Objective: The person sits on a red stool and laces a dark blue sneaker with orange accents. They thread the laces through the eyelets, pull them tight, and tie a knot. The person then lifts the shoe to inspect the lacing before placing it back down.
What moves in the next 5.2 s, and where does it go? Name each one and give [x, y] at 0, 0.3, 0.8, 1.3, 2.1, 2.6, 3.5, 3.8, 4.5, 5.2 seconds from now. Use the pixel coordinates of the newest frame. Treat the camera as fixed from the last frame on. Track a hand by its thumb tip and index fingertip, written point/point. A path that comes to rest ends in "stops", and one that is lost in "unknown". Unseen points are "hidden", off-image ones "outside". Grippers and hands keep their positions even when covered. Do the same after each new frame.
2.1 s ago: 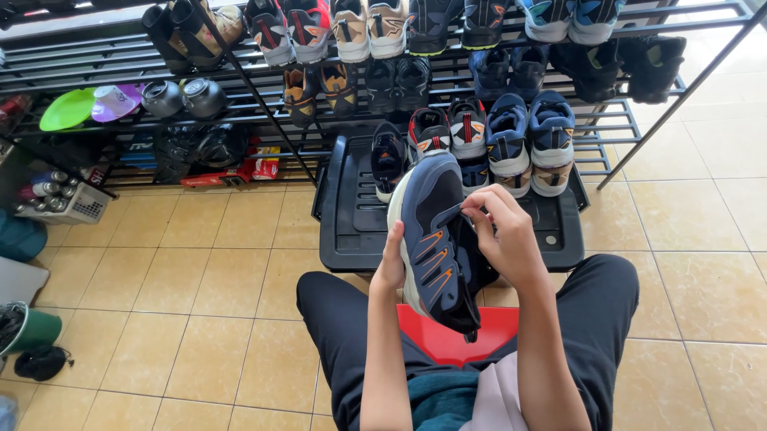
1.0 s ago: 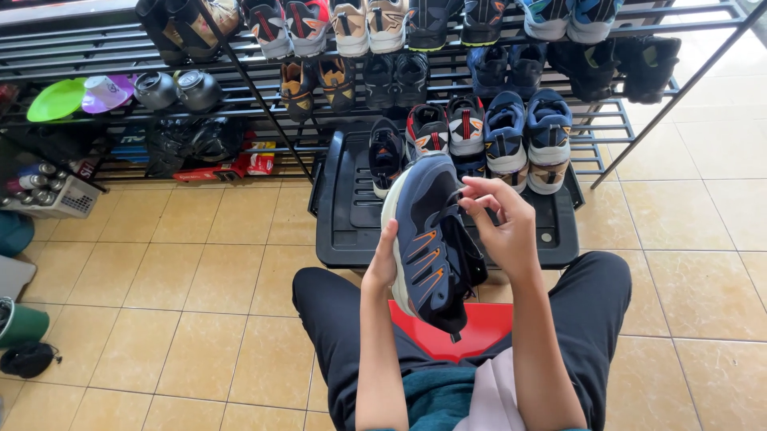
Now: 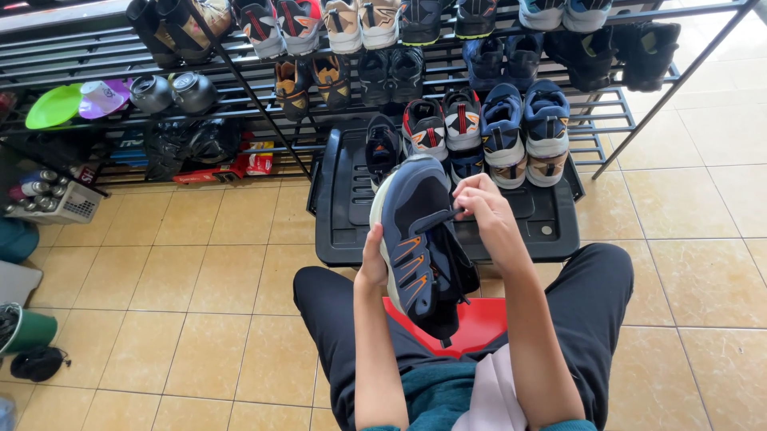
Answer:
dark blue sneaker with orange accents: [419, 243] [406, 225] [401, 217] [365, 220] [370, 218] [368, 225] [367, 226] [349, 225] [327, 233] [300, 251]
dark gray shoelace: [453, 214] [445, 206] [426, 193] [407, 215] [403, 207] [402, 234] [422, 214] [436, 204] [460, 203] [464, 208]
left hand: [374, 213]/[409, 216] [361, 216]/[395, 200] [366, 223]/[390, 200] [321, 238]/[338, 205] [335, 230]/[349, 204] [328, 237]/[347, 215] [329, 227]/[349, 208] [305, 227]/[326, 208] [316, 208]/[333, 190] [286, 218]/[299, 197]
right hand: [461, 197]/[457, 219] [462, 199]/[461, 199] [428, 203]/[432, 205] [430, 231]/[435, 234] [414, 225]/[423, 221] [410, 226]/[414, 252] [456, 213]/[461, 235] [498, 202]/[503, 224] [598, 192]/[599, 218] [627, 191]/[623, 211]

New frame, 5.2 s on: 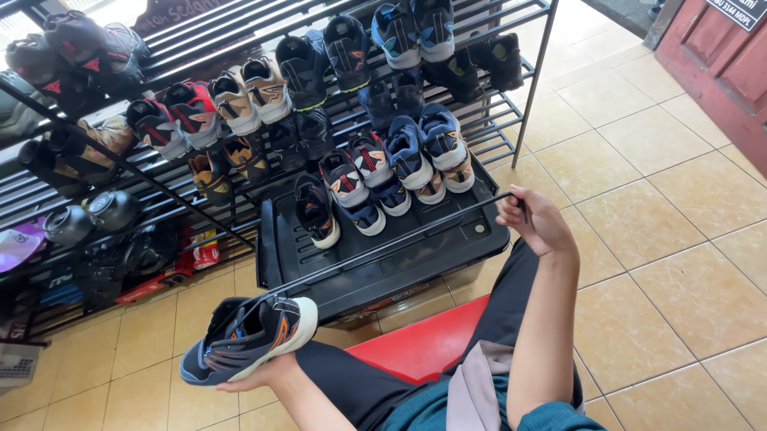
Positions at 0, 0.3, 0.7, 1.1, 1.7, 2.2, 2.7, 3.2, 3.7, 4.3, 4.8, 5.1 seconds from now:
dark blue sneaker with orange accents: [249, 339] [255, 326] [330, 274] [358, 264] [362, 262] [359, 266] [364, 267] [349, 273] [299, 303] [276, 319] [292, 300] [331, 276]
dark gray shoelace: [389, 244] [371, 260] [362, 245] [364, 235] [369, 235] [368, 235] [373, 241] [364, 244] [373, 237] [417, 219] [440, 239] [371, 259]
left hand: [223, 312]/[235, 286] [216, 337]/[223, 310] [279, 291]/[302, 269] [325, 266]/[348, 248] [334, 263]/[349, 248] [328, 261]/[344, 244] [343, 269]/[342, 254] [318, 280]/[331, 260] [250, 314]/[272, 290] [239, 334]/[257, 306] [264, 321]/[277, 292] [301, 296]/[310, 266]
right hand: [512, 186]/[516, 203] [496, 218]/[499, 223] [375, 244]/[372, 236] [365, 243]/[375, 242] [372, 240]/[365, 232] [377, 235]/[371, 233] [381, 237]/[383, 239] [380, 240]/[379, 252] [445, 202]/[443, 217] [552, 167]/[548, 168] [553, 162]/[540, 186] [385, 222]/[379, 232]

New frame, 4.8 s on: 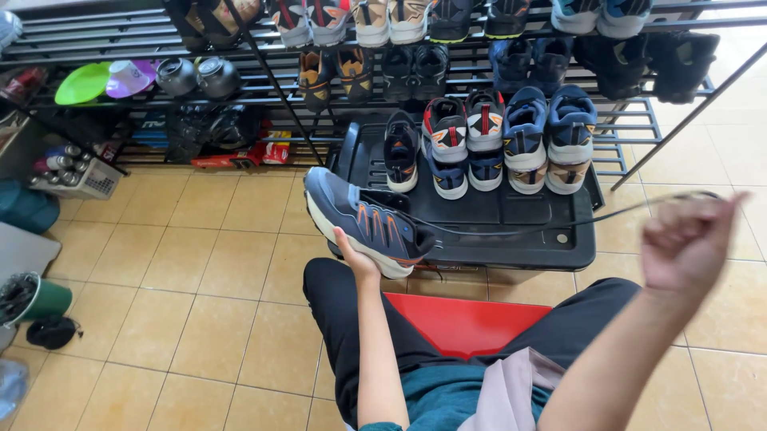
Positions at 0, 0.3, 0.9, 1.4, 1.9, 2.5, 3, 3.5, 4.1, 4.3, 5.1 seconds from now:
dark blue sneaker with orange accents: [363, 224] [411, 217] [448, 212] [453, 214] [455, 213] [452, 215] [440, 216] [427, 212] [428, 220] [446, 229] [456, 236]
dark gray shoelace: [546, 227] [480, 217] [489, 189] [482, 193] [473, 193] [472, 198] [459, 198] [462, 211] [461, 214] [468, 228] [457, 238]
left hand: [334, 232]/[351, 211] [377, 224]/[393, 200] [430, 218]/[410, 197] [430, 218]/[410, 201] [440, 205]/[430, 187] [430, 209]/[442, 189] [400, 210]/[425, 191] [387, 212]/[411, 193] [373, 202]/[402, 186] [393, 195]/[416, 181] [414, 200]/[413, 187]
right hand: [744, 198]/[707, 219] [513, 187]/[501, 194] [467, 197]/[475, 188] [465, 207]/[475, 204] [472, 200]/[477, 200] [473, 218]/[466, 203] [466, 214]/[460, 213] [487, 223]/[479, 222] [523, 186]/[507, 201] [479, 194]/[470, 191] [490, 202]/[456, 211]

